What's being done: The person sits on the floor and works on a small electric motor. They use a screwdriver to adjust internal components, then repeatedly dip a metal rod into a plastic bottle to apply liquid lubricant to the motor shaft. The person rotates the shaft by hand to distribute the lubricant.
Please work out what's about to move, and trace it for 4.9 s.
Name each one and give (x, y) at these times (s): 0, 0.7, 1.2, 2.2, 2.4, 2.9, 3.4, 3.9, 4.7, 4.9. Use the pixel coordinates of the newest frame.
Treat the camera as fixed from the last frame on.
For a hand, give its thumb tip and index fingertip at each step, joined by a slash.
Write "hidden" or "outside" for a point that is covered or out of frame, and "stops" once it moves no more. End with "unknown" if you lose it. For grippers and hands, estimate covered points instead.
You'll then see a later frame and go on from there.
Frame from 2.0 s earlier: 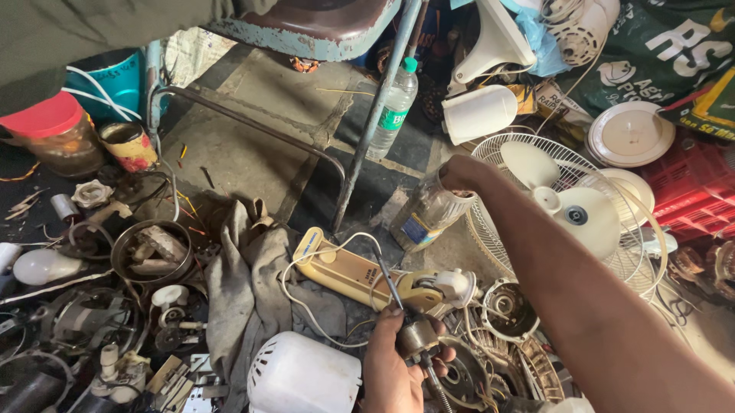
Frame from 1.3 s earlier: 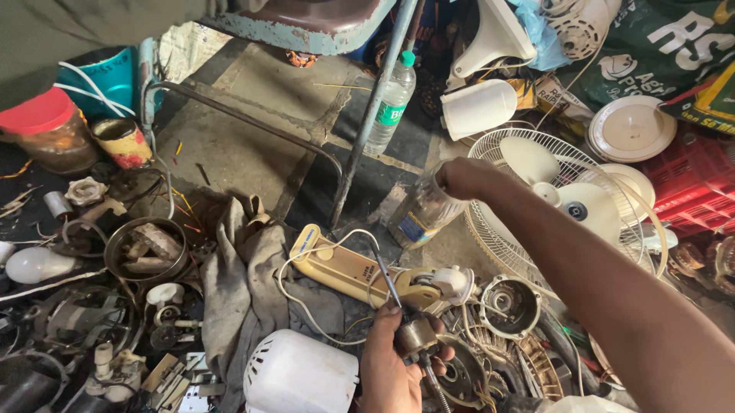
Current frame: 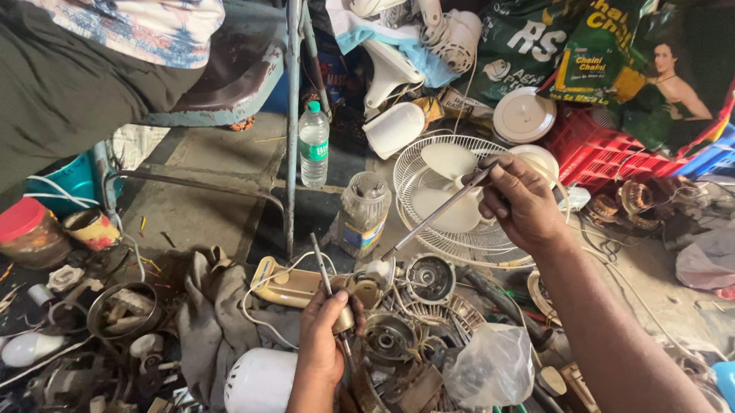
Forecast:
motor rotor with steel shaft: (341, 318) (346, 318) (341, 321) (352, 329) (354, 329) (353, 330) (351, 329) (348, 327) (342, 316) (342, 315)
steel shaft rod: (436, 213) (400, 157) hidden hidden hidden hidden hidden hidden hidden hidden
steel shaft rod: hidden hidden hidden hidden hidden hidden hidden hidden (415, 152) (437, 177)
left hand: (341, 294)/(344, 293) (348, 296)/(352, 292) (341, 297)/(346, 294) (352, 301)/(359, 299) (353, 301)/(360, 298) (352, 302)/(358, 300) (351, 302)/(356, 300) (349, 302)/(355, 300) (344, 294)/(346, 294) (344, 288)/(347, 286)
right hand: (500, 169)/(487, 168) (427, 138)/(427, 130) (363, 189)/(368, 187) (377, 195)/(372, 190) (373, 200)/(370, 192) (371, 206)/(365, 204) (369, 214)/(369, 206) (379, 203)/(369, 197) (448, 127)/(449, 129) (503, 149)/(495, 152)

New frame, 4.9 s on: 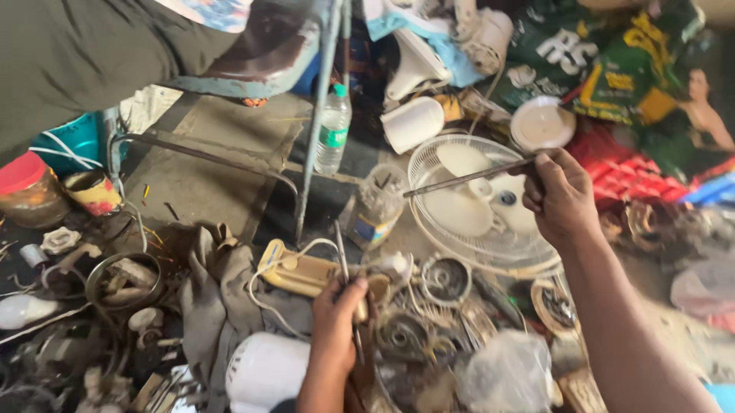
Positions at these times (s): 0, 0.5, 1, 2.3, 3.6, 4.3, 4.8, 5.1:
motor rotor with steel shaft: (357, 309) (345, 313) (355, 305) (339, 311) (342, 314) (345, 315) (353, 315) (352, 315)
steel shaft rod: (469, 178) (489, 188) (402, 171) hidden hidden hidden hidden hidden
steel shaft rod: hidden hidden hidden hidden hidden (439, 164) (407, 132) (404, 146)
left hand: (362, 282)/(364, 280) (347, 286)/(348, 287) (357, 279)/(359, 280) (334, 283)/(338, 283) (340, 285)/(344, 286) (343, 288)/(347, 284) (353, 288)/(355, 290) (349, 285)/(355, 288)
right hand: (543, 157)/(534, 159) (542, 174)/(534, 179) (408, 166)/(410, 150) (405, 212)/(393, 207) (394, 205)/(389, 198) (491, 145)/(488, 130) (438, 104)/(436, 90) (435, 122)/(430, 111)

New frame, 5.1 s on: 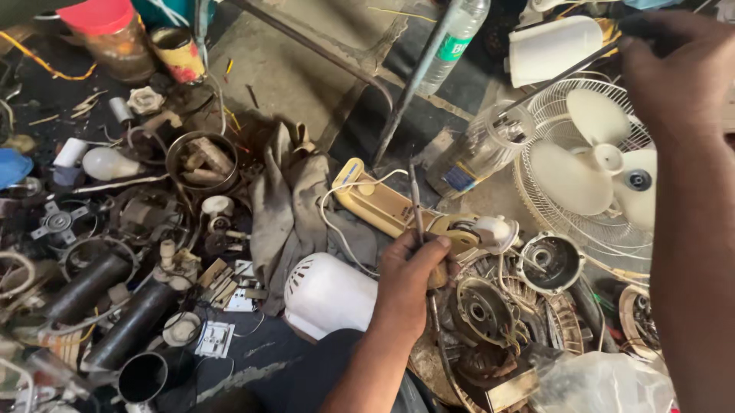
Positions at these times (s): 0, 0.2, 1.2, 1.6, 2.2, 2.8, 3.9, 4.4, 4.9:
motor rotor with steel shaft: (435, 273) (424, 266) (420, 264) (422, 268) (418, 266) (417, 266) (418, 270) (420, 265) (461, 326)
steel shaft rod: (559, 79) (525, 99) hidden hidden hidden hidden hidden hidden hidden
steel shaft rod: hidden hidden hidden hidden hidden hidden hidden (597, 86) (617, 273)
left hand: (442, 240)/(446, 244) (427, 234)/(433, 235) (404, 235)/(418, 235) (406, 238)/(421, 240) (403, 237)/(419, 240) (403, 235)/(417, 236) (403, 239)/(419, 243) (411, 235)/(421, 236) (481, 295)/(493, 295)
right hand: (626, 53)/(627, 33) (559, 85)/(560, 64) (502, 157)/(491, 144) (487, 159)/(483, 142) (484, 163)/(489, 153) (490, 143)/(497, 121) (504, 130)/(500, 126) (703, 49)/(692, 55) outside

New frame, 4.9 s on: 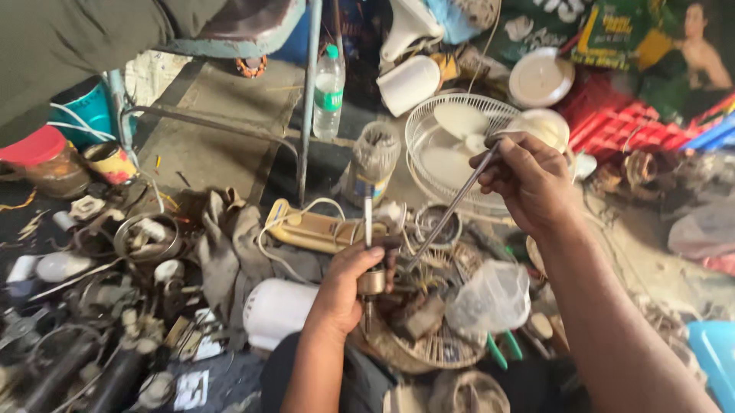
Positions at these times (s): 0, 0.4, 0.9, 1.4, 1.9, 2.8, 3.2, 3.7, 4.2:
motor rotor with steel shaft: (371, 281) (417, 356) (413, 375) (407, 375) (404, 374) stops
steel shaft rod: (452, 205) (448, 297) (435, 338) (427, 350) stops
left hand: (376, 252)/(387, 251) (437, 323)/(441, 321) (420, 329)/(428, 327) (392, 323)/(400, 314) stops
right hand: (510, 145)/(497, 147) (471, 221)/(467, 226) (444, 313)/(436, 299) (436, 322)/(430, 311) stops

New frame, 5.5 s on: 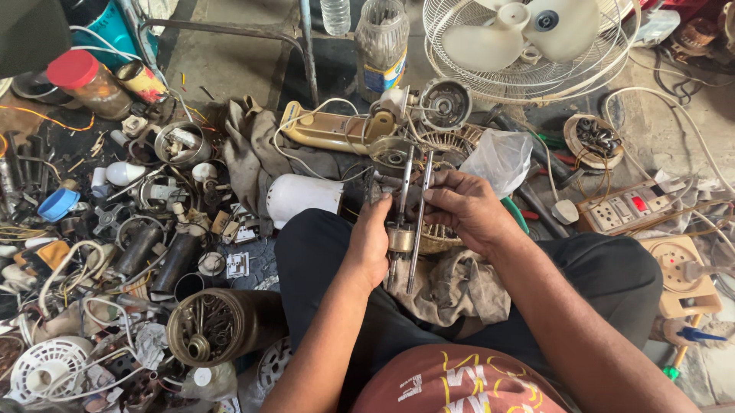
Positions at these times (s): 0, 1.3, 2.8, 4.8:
motor rotor with steel shaft: (400, 240) (400, 240) (315, 294) (263, 260)
steel shaft rod: (420, 221) (420, 221) (328, 270) hidden
left hand: (384, 197)/(395, 189) (385, 196)/(398, 191) (331, 259)/(331, 262) (301, 290)/(307, 283)
right hand: (430, 192)/(424, 185) (430, 191)/(423, 184) (492, 246)/(483, 239) (537, 204)/(534, 192)

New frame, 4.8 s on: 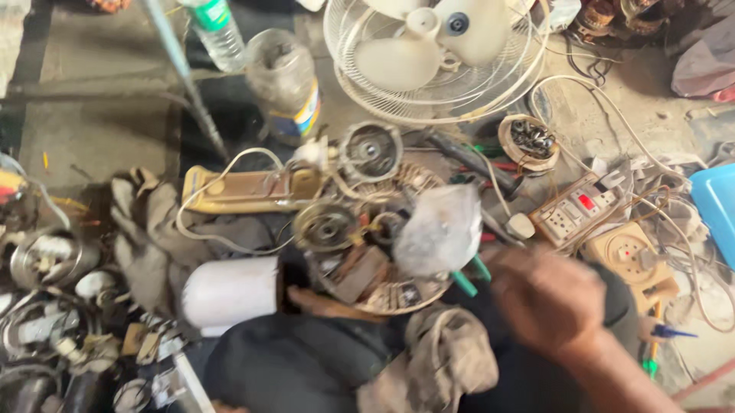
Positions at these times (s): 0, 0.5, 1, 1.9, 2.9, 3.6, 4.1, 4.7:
motor rotor with steel shaft: (193, 390) hidden hidden outside outside outside outside outside
steel shaft rod: hidden hidden hidden outside (409, 357) (406, 364) outside outside
small metal bushing: hidden hidden hidden (440, 337) (405, 356) (423, 318) (451, 288) (403, 367)
right hand: (500, 275)/(494, 263) (470, 155)/(465, 144) (415, 181)/(406, 169) (458, 353)/(438, 324) (418, 366)/(405, 349) (430, 325)/(421, 318) (468, 289)/(449, 275) (415, 372)/(400, 356)

